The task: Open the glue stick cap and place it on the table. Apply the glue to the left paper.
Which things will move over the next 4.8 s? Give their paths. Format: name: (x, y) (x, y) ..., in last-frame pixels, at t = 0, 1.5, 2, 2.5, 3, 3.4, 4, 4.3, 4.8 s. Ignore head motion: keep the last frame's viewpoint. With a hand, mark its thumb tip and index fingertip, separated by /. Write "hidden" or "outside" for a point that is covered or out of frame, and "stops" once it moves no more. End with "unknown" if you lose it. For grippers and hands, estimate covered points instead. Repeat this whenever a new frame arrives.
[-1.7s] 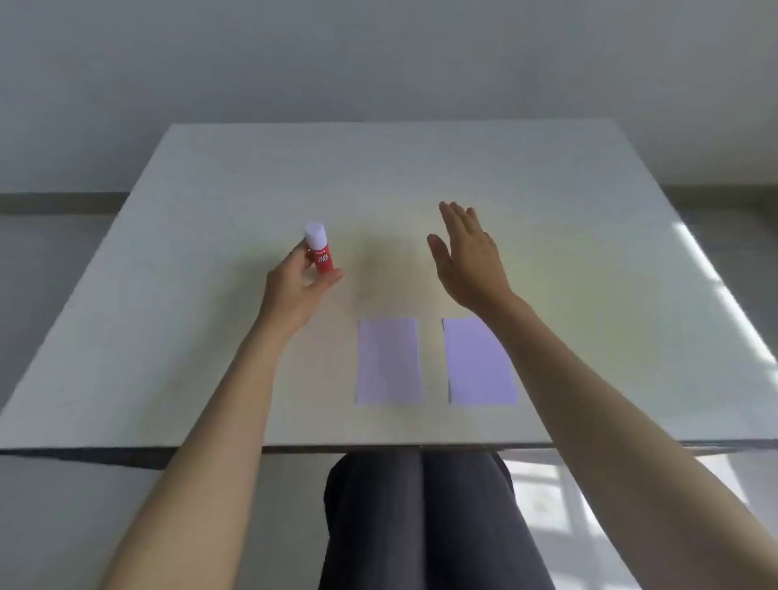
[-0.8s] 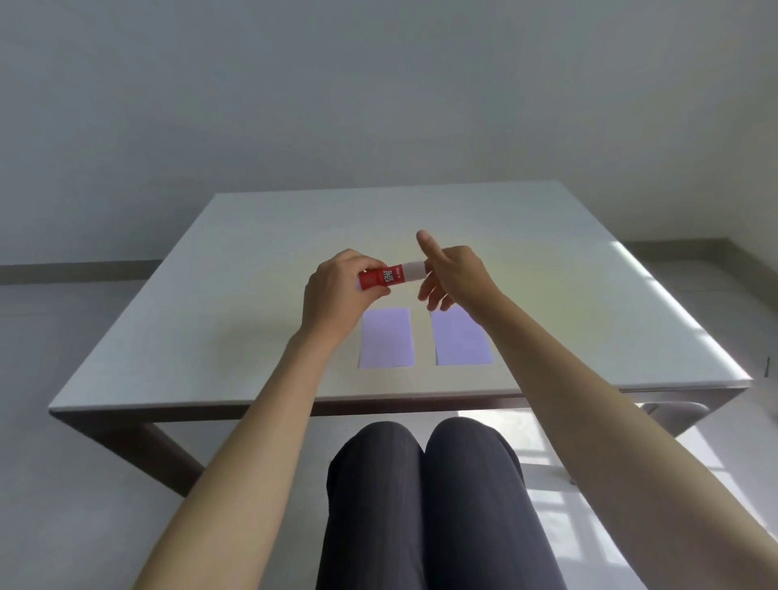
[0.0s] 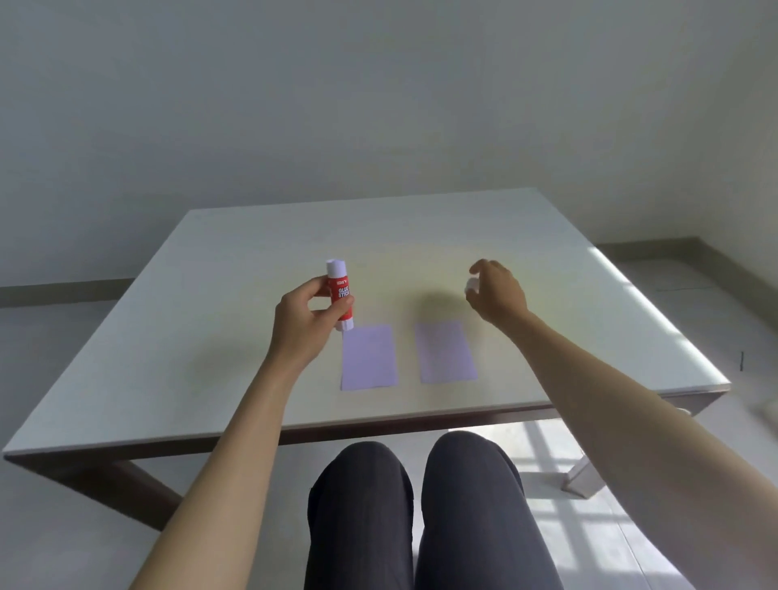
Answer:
red and white glue stick: (340, 294) (375, 278) (381, 284) (428, 285) (364, 308) (357, 328) (379, 315) (382, 332) (395, 320)
left hand: (349, 297)/(347, 285) (391, 272)/(382, 276) (396, 283)/(391, 276) (341, 341)/(335, 303) (354, 373)/(347, 321) stops
right hand: (477, 282)/(476, 271) (402, 292)/(386, 303) (412, 287)/(403, 330) (446, 268)/(435, 278) (357, 312)/(361, 314) (350, 333)/(358, 335) (373, 315)/(382, 319) (373, 336)/(382, 340) (389, 322)/(396, 327)

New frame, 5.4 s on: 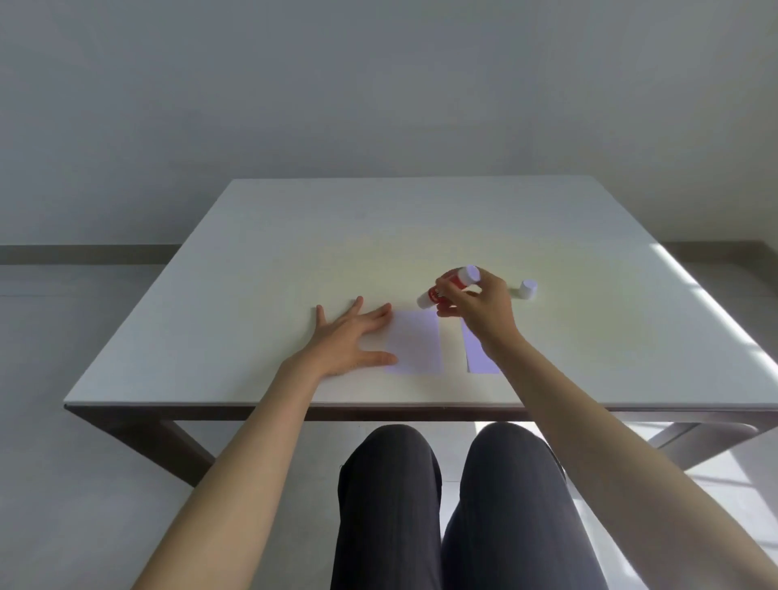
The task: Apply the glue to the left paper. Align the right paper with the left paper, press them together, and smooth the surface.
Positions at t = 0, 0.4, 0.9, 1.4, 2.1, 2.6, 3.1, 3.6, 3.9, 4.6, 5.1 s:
red and white glue stick: (449, 286) (442, 306) (360, 259) (364, 268) stops
light purple paper sheet: (413, 342) (413, 342) (413, 342) (409, 343) (479, 283) (496, 320) (496, 331) (491, 340) (489, 340) (475, 341) (458, 338)
left hand: (398, 356)/(392, 306) (417, 317)/(413, 278) (366, 251)/(363, 277) (375, 269)/(369, 275) (445, 294)/(444, 295) (469, 329)/(470, 332) (467, 339)/(464, 340) (466, 341)/(459, 315) (465, 341)/(462, 312) (448, 342)/(450, 310) (442, 350)/(433, 309)
right hand: (443, 284)/(442, 291) (444, 297)/(433, 304) (393, 356)/(394, 337) (379, 413)/(413, 386) (489, 310)/(493, 308) (522, 328)/(525, 338) (519, 340)/(523, 352) (516, 345)/(505, 319) (517, 346)/(510, 311) (512, 344)/(522, 298) (478, 351)/(488, 299)

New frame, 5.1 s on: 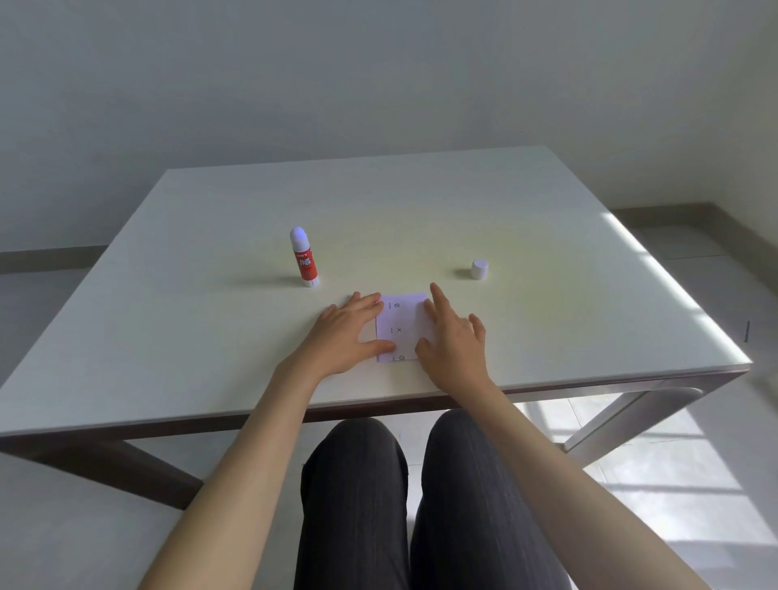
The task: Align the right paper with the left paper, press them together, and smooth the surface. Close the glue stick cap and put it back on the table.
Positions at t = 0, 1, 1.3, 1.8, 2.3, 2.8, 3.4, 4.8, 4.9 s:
red and white glue stick: (305, 258) (305, 258) (305, 258) (305, 258) (305, 258) (305, 258) (311, 262) (362, 268) (361, 268)
light purple paper sheet: (404, 327) (385, 326) stops
left hand: (392, 340)/(383, 297) (385, 347)/(376, 294) (385, 348)/(375, 294) (385, 348)/(376, 296) (383, 347)/(371, 292) (287, 264)/(284, 257) (315, 263)/(320, 260) (367, 264)/(372, 259) (364, 263)/(369, 259)
right hand: (428, 338)/(437, 283) (386, 347)/(379, 307) (393, 338)/(387, 298) (379, 364)/(371, 319) (395, 354)/(387, 309) (455, 299)/(465, 258) (466, 302)/(476, 270) (409, 276)/(376, 296) (391, 287)/(363, 304)

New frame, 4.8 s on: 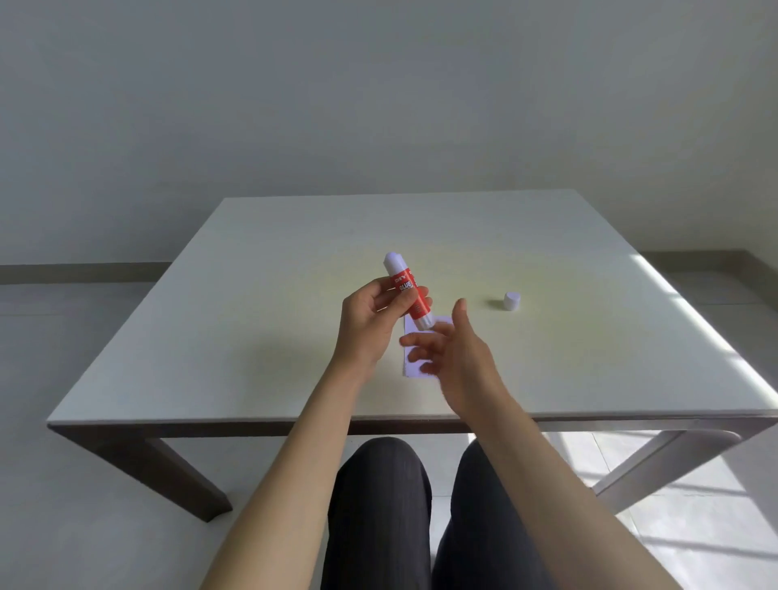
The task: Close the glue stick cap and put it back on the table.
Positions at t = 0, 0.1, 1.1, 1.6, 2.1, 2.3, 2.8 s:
red and white glue stick: (410, 292) (408, 292) (396, 308) (386, 308) (388, 320) (391, 324) (389, 313)
small white glue stick cap: (512, 300) (512, 300) (468, 275) (426, 280) (412, 306) (412, 315) (408, 307)
left hand: (414, 289)/(420, 285) (411, 287)/(417, 285) (409, 313)/(404, 297) (404, 312)/(395, 292) (406, 326)/(400, 312) (405, 330)/(399, 314) (404, 320)/(394, 305)
right hand: (450, 302)/(418, 319) (433, 312)/(407, 325) (461, 277)/(462, 266) (421, 286)/(413, 270) (401, 305)/(404, 305) (403, 296)/(437, 322) (402, 292)/(430, 312)

